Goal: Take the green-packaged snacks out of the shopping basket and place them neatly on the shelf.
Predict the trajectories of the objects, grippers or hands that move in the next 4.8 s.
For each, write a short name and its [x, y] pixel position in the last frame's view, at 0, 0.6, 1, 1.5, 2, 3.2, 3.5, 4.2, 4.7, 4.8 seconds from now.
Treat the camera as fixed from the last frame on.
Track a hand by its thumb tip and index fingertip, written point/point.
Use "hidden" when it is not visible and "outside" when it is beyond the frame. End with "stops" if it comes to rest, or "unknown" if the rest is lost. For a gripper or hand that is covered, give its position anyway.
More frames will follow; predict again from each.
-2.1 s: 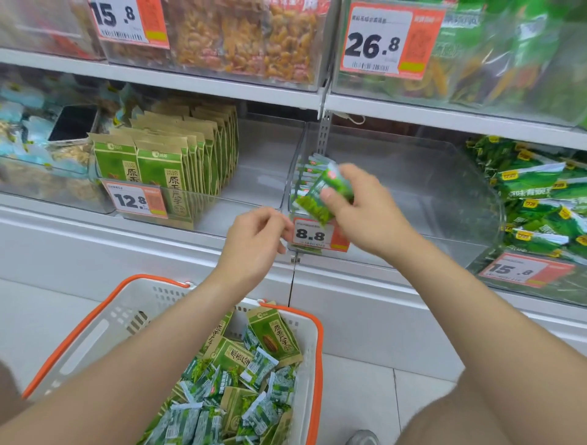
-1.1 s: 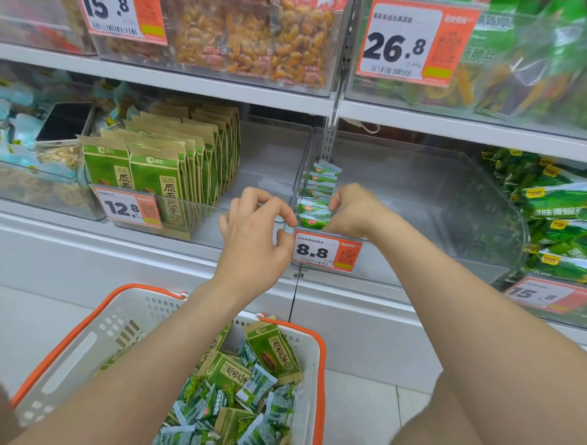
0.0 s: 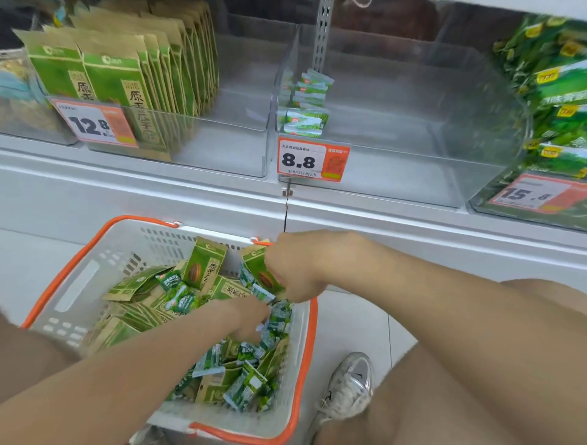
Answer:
small green pea snack packet: hidden [282, 277] [276, 194] [296, 147] [322, 123] [303, 129] [296, 144] stops
clear plastic shelf bin: [394, 124] [394, 124] [394, 124] [394, 124] [394, 124] [394, 124] [402, 113] [397, 133] stops
left hand: [260, 335]/[258, 322] [285, 264]/[287, 264] [274, 179]/[285, 187] [294, 173]/[285, 152] [261, 120]/[271, 95] [257, 143]/[273, 127] [262, 155]/[271, 138] [260, 164]/[260, 141] [260, 294]/[255, 304] [254, 319]/[260, 323]
right hand: [292, 277]/[300, 278] [293, 256]/[287, 249] [288, 204]/[288, 189] [300, 141]/[309, 158] [320, 124]/[325, 119] [334, 103]/[332, 127] [333, 167]/[346, 165] [328, 182]/[337, 175] [292, 286]/[297, 290] [295, 302]/[302, 307]

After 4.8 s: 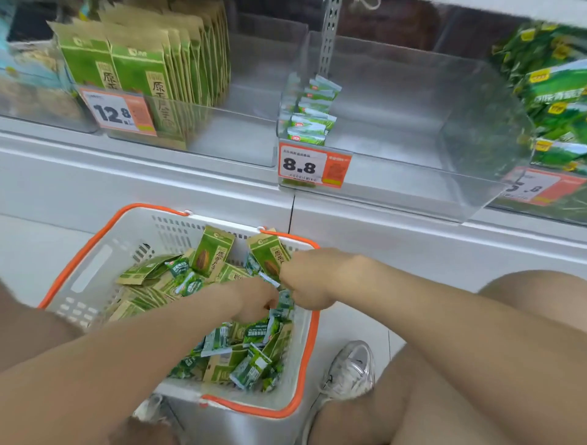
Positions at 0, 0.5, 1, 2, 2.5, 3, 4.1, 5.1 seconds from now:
small green pea snack packet: hidden [288, 303] [323, 236] [359, 104] [346, 105] [344, 99] hidden [348, 89]
left hand: [261, 303]/[266, 308] [265, 307]/[278, 309] [317, 221]/[317, 221] [306, 100]/[312, 62] [295, 92]/[309, 76] [292, 94]/[309, 78] [232, 101]/[243, 102] [238, 315]/[250, 314]
right hand: [302, 284]/[309, 288] [308, 269]/[316, 273] [322, 263]/[321, 214] [372, 91]/[373, 92] [359, 99]/[367, 85] [354, 106]/[348, 95] [291, 82]/[299, 107] [265, 278]/[272, 285]

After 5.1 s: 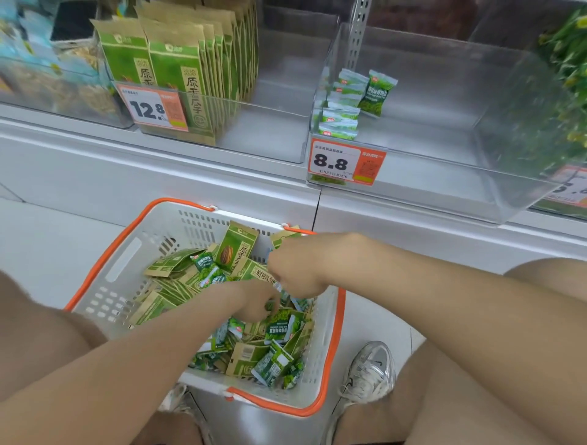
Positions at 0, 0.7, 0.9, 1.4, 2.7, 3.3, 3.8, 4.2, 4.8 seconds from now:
small green pea snack packet: hidden [322, 182] [351, 102] [380, 98] hidden [373, 102] stops
small green pea snack packet: hidden hidden hidden hidden hidden hidden [287, 286] [294, 252] [312, 165]
left hand: [262, 309]/[273, 309] [292, 174]/[311, 161] [293, 115]/[313, 101] [342, 92]/[346, 55] [299, 85]/[314, 77] [282, 280]/[281, 282] [285, 278]/[286, 279] [303, 235]/[304, 237] [298, 137]/[301, 159]
right hand: [293, 274]/[300, 282] [320, 194]/[330, 187] [346, 99]/[360, 104] [380, 92]/[405, 74] [377, 65]/[378, 77] [317, 267]/[328, 272] [312, 250]/[322, 254] [305, 237]/[336, 235] [303, 176]/[300, 175]

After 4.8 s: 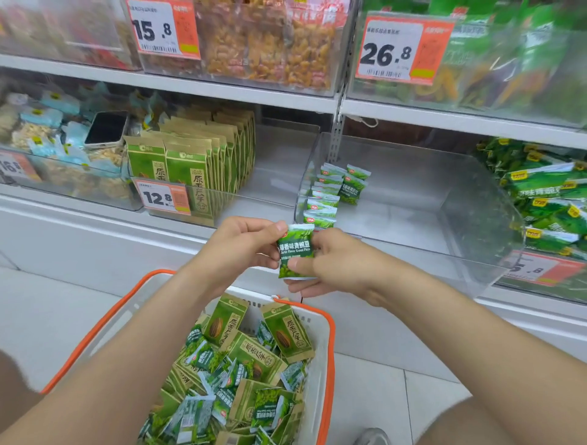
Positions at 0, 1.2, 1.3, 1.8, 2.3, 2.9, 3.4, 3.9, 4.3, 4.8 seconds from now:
small green pea snack packet: [296, 250] [352, 197] [351, 197] [351, 194] [356, 195] stops
small green pea snack packet: hidden hidden hidden hidden hidden hidden [290, 381] [312, 302] [317, 253] [359, 194]
left hand: [284, 228]/[287, 245] [306, 183]/[303, 188] [307, 183]/[304, 191] [309, 188]/[306, 191] [295, 276]/[283, 285] [284, 383]/[295, 373] [281, 365]/[296, 368] [306, 281]/[305, 285] [303, 225]/[311, 237] [315, 203]/[305, 171]
right hand: [288, 262]/[286, 259] [353, 193]/[376, 173] [353, 192]/[369, 169] [356, 182]/[378, 160] [298, 265]/[303, 264] [308, 319]/[314, 324] [306, 314]/[304, 312] [316, 309]/[320, 286] [315, 253]/[322, 246] [357, 191]/[367, 181]

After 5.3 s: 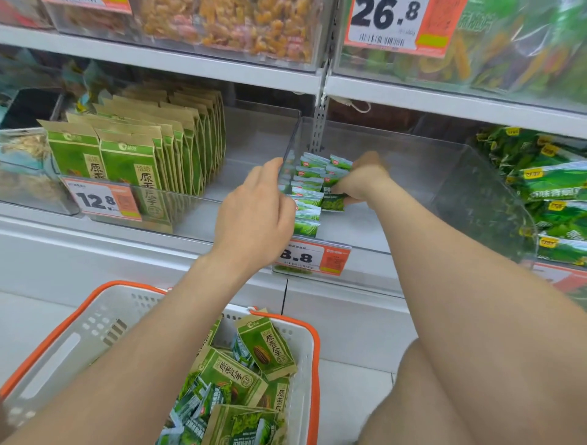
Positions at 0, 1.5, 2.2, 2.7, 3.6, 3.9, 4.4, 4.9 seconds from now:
small green pea snack packet: outside outside [272, 386] [303, 261] [338, 203] [332, 202] stops
left hand: [281, 193]/[278, 159] outside [261, 381]/[269, 354] [298, 277]/[300, 275] [306, 216]/[289, 216] [305, 219]/[293, 220] [266, 224]/[259, 223] [197, 392]/[192, 396]
right hand: [331, 193]/[344, 182] [268, 415]/[276, 425] [290, 382]/[264, 364] [303, 241]/[300, 237] [337, 199]/[350, 187] [331, 199]/[346, 187] [317, 172]/[321, 171] [233, 370]/[231, 370]

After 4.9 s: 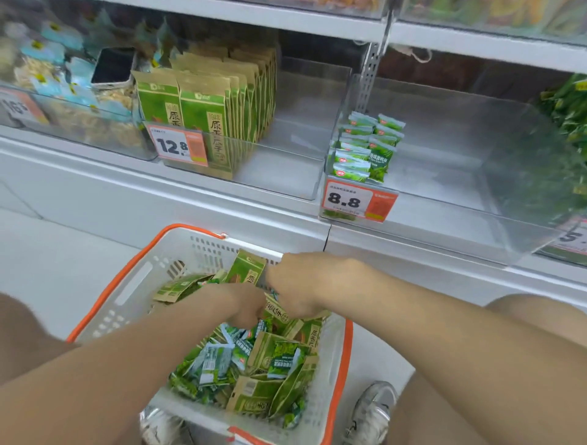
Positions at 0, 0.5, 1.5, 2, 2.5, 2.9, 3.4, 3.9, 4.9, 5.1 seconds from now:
small green pea snack packet: hidden hidden [305, 246] [340, 199] [401, 148] [379, 163] stops
left hand: [248, 317]/[243, 320] [245, 323]/[249, 327] [309, 218]/[311, 203] [333, 148]/[322, 147] [342, 161]/[348, 135] [343, 164]/[350, 149] [331, 158]/[331, 141] [294, 278]/[284, 275] [218, 322]/[234, 307] [223, 324]/[241, 306]
right hand: [286, 290]/[283, 292] [284, 282]/[283, 287] [309, 243]/[317, 215] [346, 202]/[352, 200] [409, 145]/[414, 148] [387, 167]/[397, 163] [399, 146]/[406, 157] [307, 281]/[311, 281] [295, 280]/[299, 287] [298, 284]/[299, 287]

